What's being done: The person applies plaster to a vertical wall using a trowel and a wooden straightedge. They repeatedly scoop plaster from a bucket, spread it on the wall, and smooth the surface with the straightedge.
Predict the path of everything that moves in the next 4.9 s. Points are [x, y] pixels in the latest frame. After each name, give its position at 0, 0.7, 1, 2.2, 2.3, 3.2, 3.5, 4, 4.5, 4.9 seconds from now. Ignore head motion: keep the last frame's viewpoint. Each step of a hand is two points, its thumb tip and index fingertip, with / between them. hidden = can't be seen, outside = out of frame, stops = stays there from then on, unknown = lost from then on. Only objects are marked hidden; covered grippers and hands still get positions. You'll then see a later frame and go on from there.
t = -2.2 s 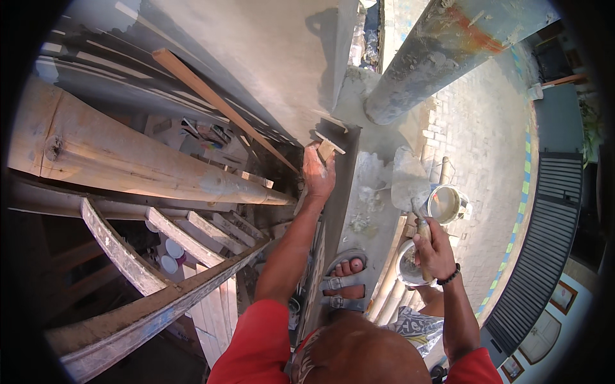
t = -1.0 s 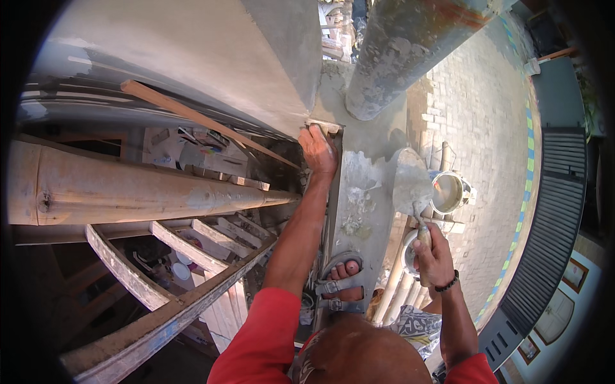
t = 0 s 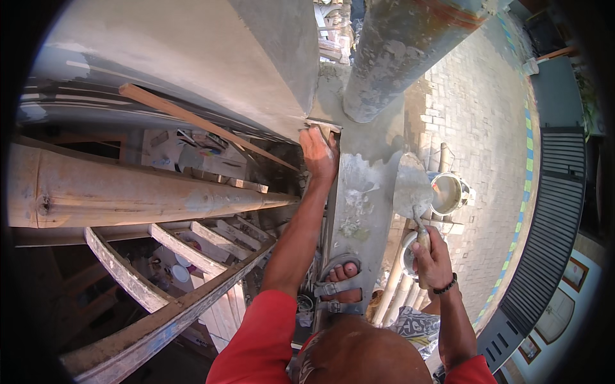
rectangular wooden plastering float: [323, 131] [320, 129] [317, 134] [325, 134] [322, 138] [294, 181] [314, 181] [334, 171] [338, 170] [336, 192]
metal trowel with wooden handle: [413, 203] [408, 201] [408, 202] [411, 206] [410, 205] [427, 209] [434, 203] [422, 207] [422, 210] [413, 205]
left hand: [331, 137]/[317, 127] [327, 136]/[313, 126] [324, 143]/[311, 134] [331, 143]/[318, 137] [329, 149]/[317, 140] [289, 178]/[289, 165] [310, 173]/[311, 159] [331, 158]/[335, 142] [338, 154]/[343, 140] [335, 182]/[341, 170]
right hand: [415, 244]/[419, 230] [411, 243]/[414, 229] [411, 245]/[414, 230] [411, 247]/[415, 233] [411, 245]/[415, 231] [428, 247]/[429, 233] [432, 241]/[434, 230] [423, 243]/[425, 231] [423, 246]/[424, 233] [415, 241]/[417, 229]

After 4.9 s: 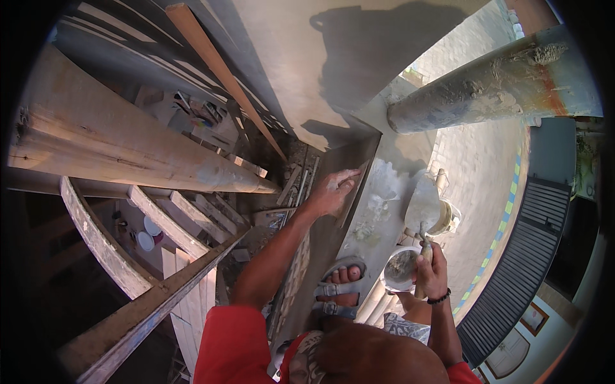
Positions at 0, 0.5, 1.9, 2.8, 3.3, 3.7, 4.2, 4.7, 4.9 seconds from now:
rectangular wooden plastering float: [351, 193] [364, 175] [337, 186] [445, 240] [428, 212] [425, 211] [449, 248] [434, 243] [351, 223]
metal trowel with wooden handle: [423, 221] [433, 223] [435, 222] [440, 282] [427, 300] [426, 299] [434, 286] [434, 273] [441, 271]
left hand: [353, 182]/[358, 172] [366, 162]/[370, 148] [341, 172]/[343, 164] [447, 236]/[454, 218] [429, 216]/[432, 212] [427, 218]/[426, 212] [459, 242]/[450, 240] [449, 237]/[442, 212] [345, 217]/[360, 184]
right hand: [421, 254]/[421, 244] [429, 257]/[428, 248] [431, 256]/[431, 246] [433, 288]/[430, 284] [421, 307]/[417, 303] [420, 307]/[417, 303] [428, 290]/[425, 288] [435, 272]/[432, 272] [439, 270]/[434, 272]

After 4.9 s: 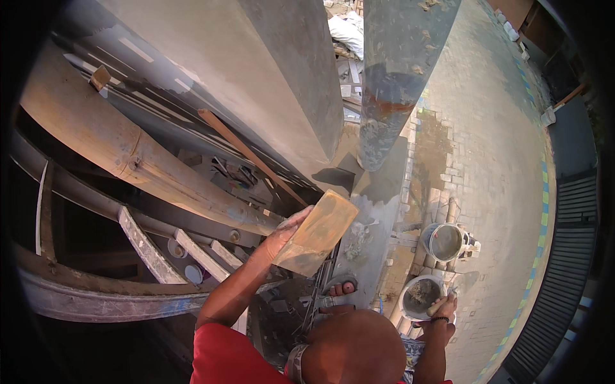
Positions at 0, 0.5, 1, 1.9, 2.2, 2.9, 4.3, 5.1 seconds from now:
rectangular wooden plastering float: [315, 233] [335, 210] [346, 206] [351, 208] [348, 206] [347, 215] [371, 217] [371, 230]
metal trowel with wooden handle: [455, 292] [452, 274] [449, 271] [441, 265] [441, 270] [439, 264] [442, 276] [442, 275]
left hand: [302, 225]/[326, 210] [334, 204]/[339, 190] [345, 197]/[351, 184] [348, 199]/[353, 186] [348, 198]/[353, 183] [345, 208]/[350, 195] [375, 229]/[367, 204] [376, 235]/[368, 212]
right hand: [452, 291]/[449, 294] [455, 270]/[452, 271] [448, 271]/[447, 273] [441, 266]/[438, 269] [443, 268]/[440, 273] [439, 266]/[436, 271] [443, 277]/[440, 280] [443, 276]/[440, 279]

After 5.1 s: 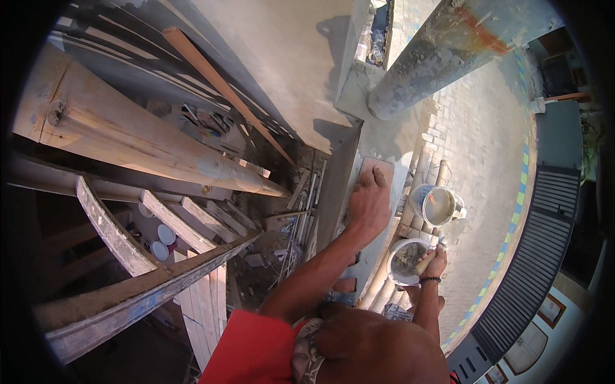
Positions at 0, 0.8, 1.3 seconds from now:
rectangular wooden plastering float: [375, 189] [372, 147] [373, 150]
left hand: [381, 196]/[373, 168] [378, 157]/[370, 129] [380, 160]/[368, 130]

